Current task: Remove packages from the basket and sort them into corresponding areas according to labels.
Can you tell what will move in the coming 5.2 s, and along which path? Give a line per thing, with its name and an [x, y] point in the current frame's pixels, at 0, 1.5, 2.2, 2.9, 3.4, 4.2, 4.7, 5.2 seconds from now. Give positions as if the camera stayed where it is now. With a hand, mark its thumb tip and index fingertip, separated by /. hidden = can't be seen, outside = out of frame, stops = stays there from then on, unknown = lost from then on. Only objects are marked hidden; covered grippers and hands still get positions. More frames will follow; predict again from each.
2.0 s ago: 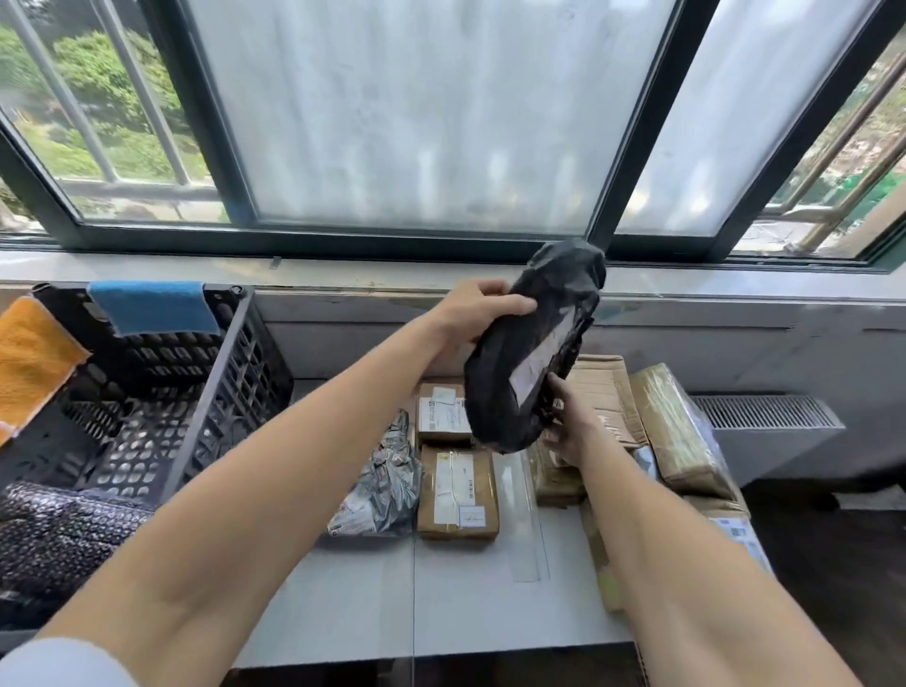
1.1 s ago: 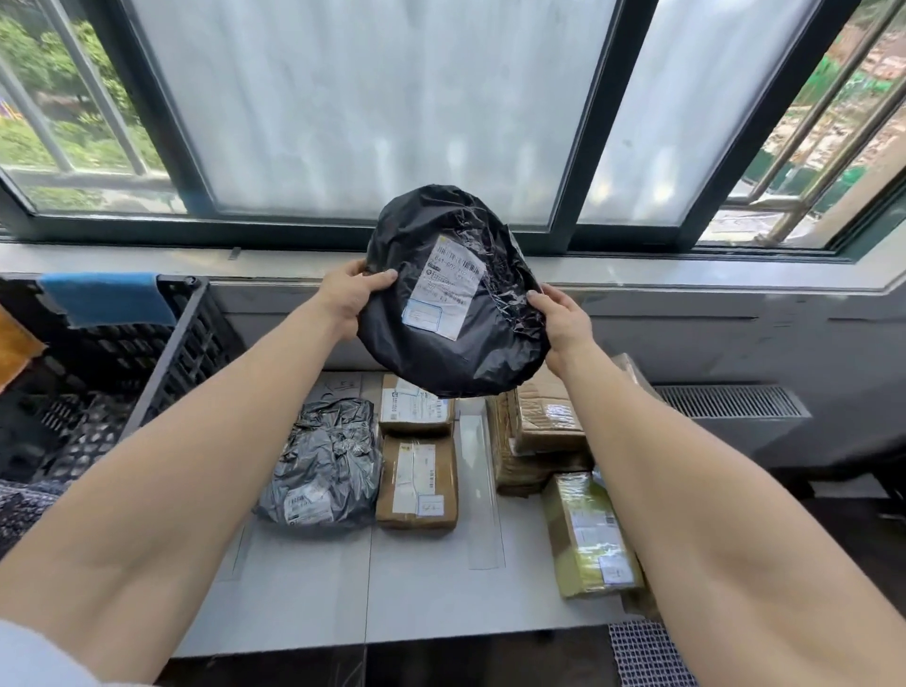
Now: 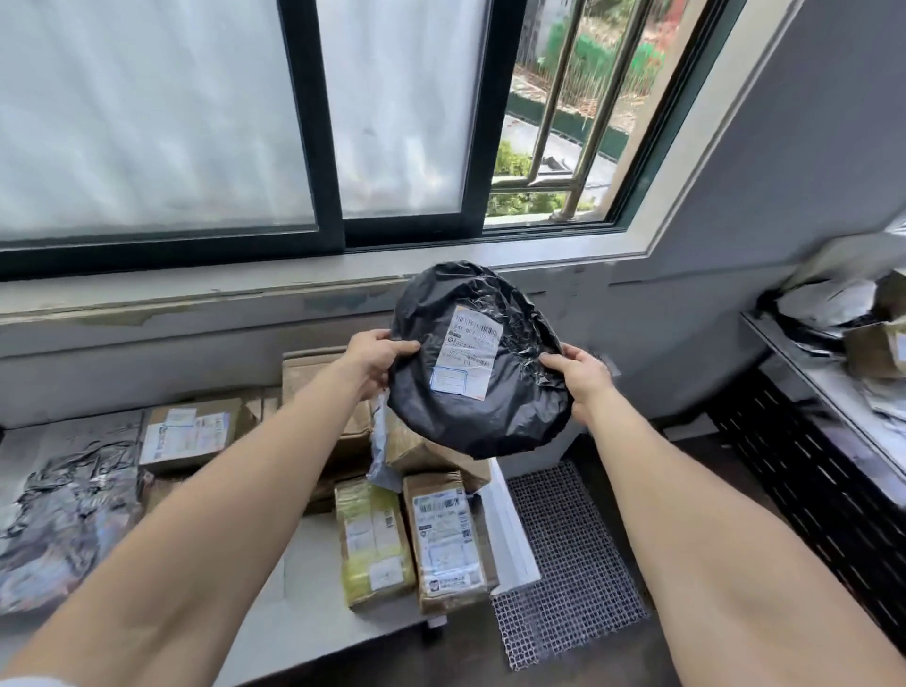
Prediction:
round black plastic mailer bag: [477, 360] [441, 459] [457, 451] [473, 463] [477, 460] [417, 358] stops
left hand: [421, 351]/[412, 341] [398, 452]/[366, 445] [397, 417]/[388, 424] [451, 429]/[442, 438] [450, 416]/[429, 440] [387, 355]/[371, 334] [390, 353]/[372, 337] [388, 337]/[366, 323]
right hand: [537, 361]/[543, 350] [478, 446]/[489, 445] [507, 433]/[511, 426] [493, 467]/[502, 465] [508, 444]/[509, 470] [453, 362]/[463, 355] [449, 363]/[457, 353] [444, 360]/[456, 350]

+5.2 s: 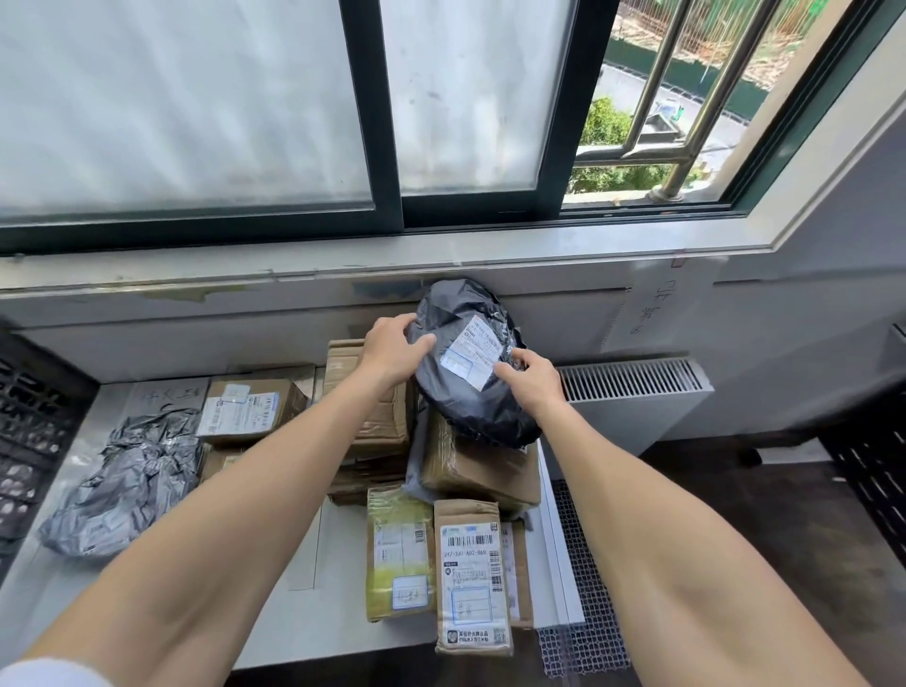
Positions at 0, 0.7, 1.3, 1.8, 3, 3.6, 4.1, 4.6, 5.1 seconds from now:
left hand: [433, 337]/[413, 316] [235, 321]/[216, 311] outside outside outside outside outside outside outside
right hand: [495, 365]/[511, 353] [301, 326]/[327, 309] outside outside outside outside outside outside [63, 295]/[73, 293]

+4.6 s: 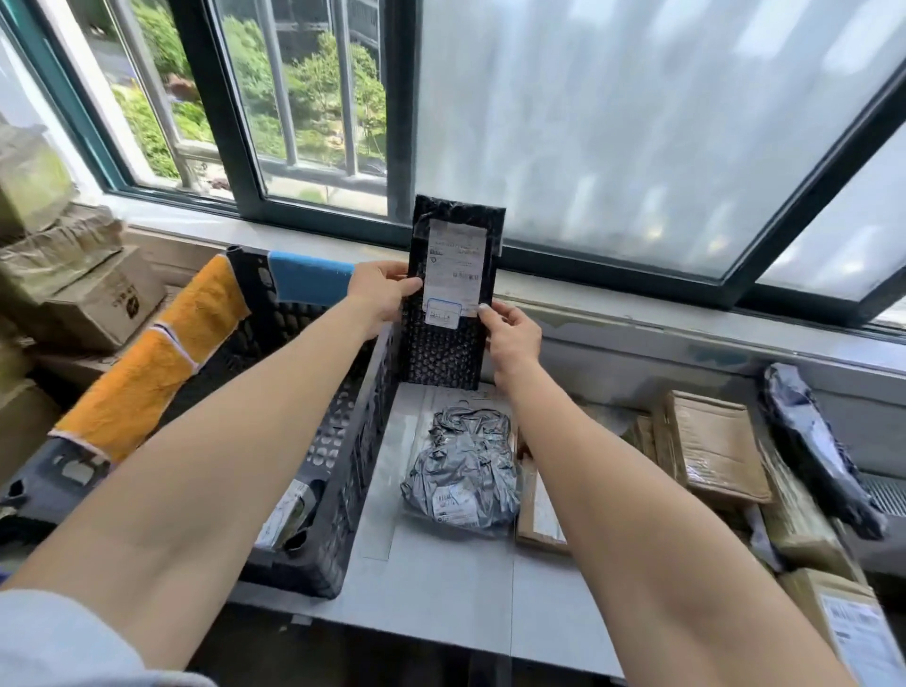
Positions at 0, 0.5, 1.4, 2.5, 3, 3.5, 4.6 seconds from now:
black bubble mailer envelope: [452, 292] [553, 295] [464, 458] [464, 446] stops
small box with white label: [276, 521] [276, 521] [276, 521] [276, 521] [234, 460] [330, 316] [608, 436]
left hand: [420, 281]/[413, 270] [518, 284]/[518, 275] [452, 397]/[436, 393] [227, 462]/[201, 464] [237, 442]/[240, 432] [328, 292]/[324, 288] [590, 437]/[589, 432]
right hand: [480, 311]/[484, 307] [579, 314]/[581, 313] [497, 430]/[493, 431] [226, 506]/[257, 471] [235, 454]/[263, 444] [338, 323]/[348, 317] [614, 437]/[624, 445]

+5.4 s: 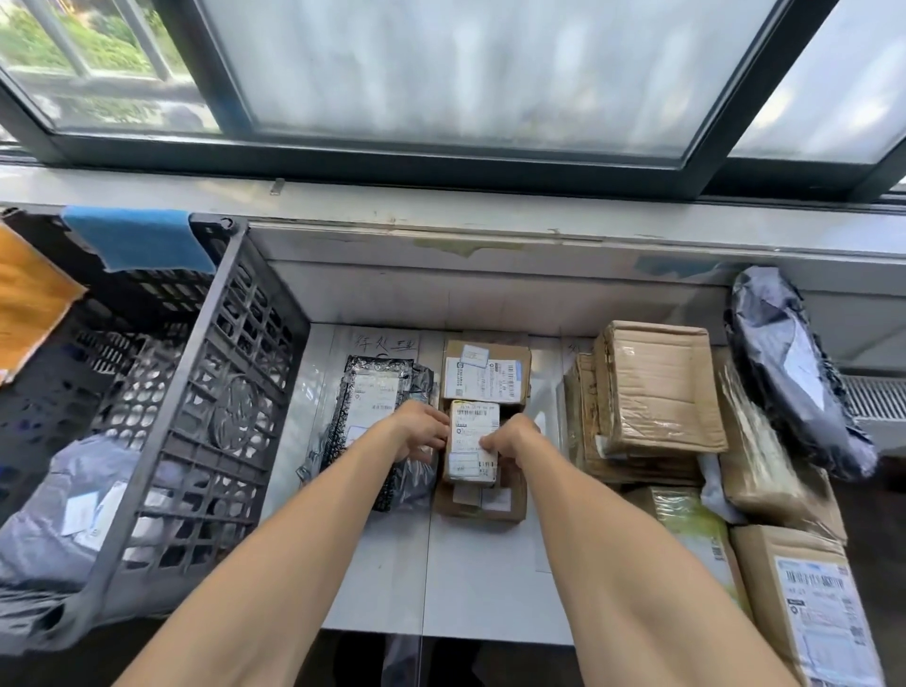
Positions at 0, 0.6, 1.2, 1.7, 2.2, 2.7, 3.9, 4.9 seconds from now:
gray plastic-wrapped parcel: [85, 513] [85, 513] [85, 513] [89, 517] [32, 437] outside [311, 293] [567, 410]
left hand: [445, 436]/[448, 425] [408, 369]/[412, 366] [54, 381]/[62, 382] [63, 503]/[46, 496] [4, 398]/[8, 382] outside [306, 244]/[335, 295] [577, 364]/[566, 404]
right hand: [479, 442]/[492, 441] [508, 383]/[508, 387] [49, 329]/[57, 312] [100, 492]/[157, 467] [30, 433]/[96, 436] outside/[18, 385] [331, 292]/[361, 283] [588, 404]/[569, 392]

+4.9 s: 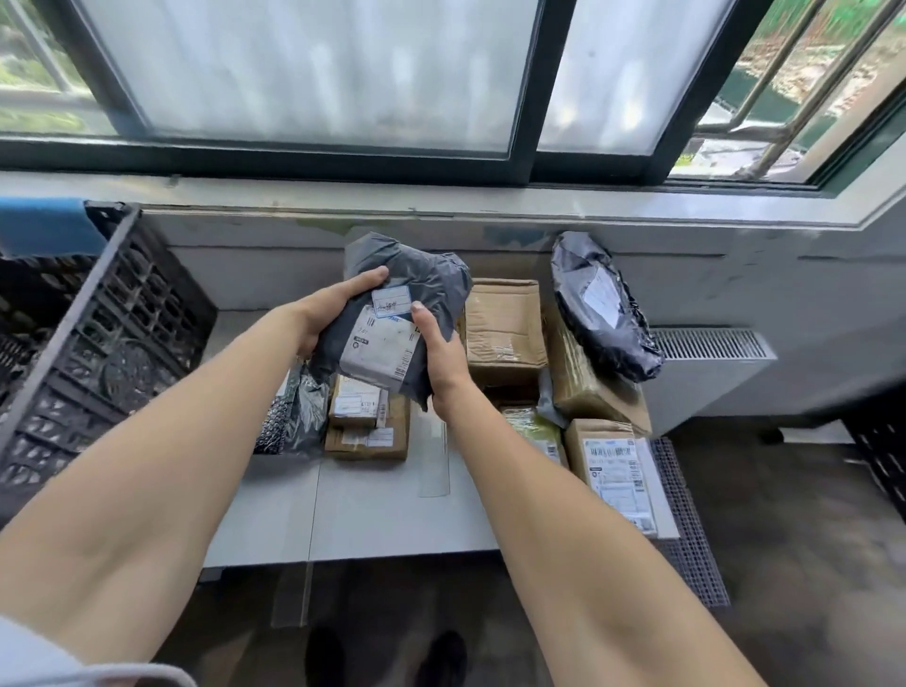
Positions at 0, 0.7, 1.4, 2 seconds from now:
gray plastic-wrapped parcel: [392, 319] [506, 441] [523, 424] [530, 416]
left hand: [391, 279]/[397, 319] [472, 436]/[473, 446] [507, 417]/[497, 418] [507, 415]/[497, 415]
right hand: [406, 312]/[406, 315] [525, 428]/[518, 444] [542, 410]/[558, 406] [549, 400]/[570, 394]

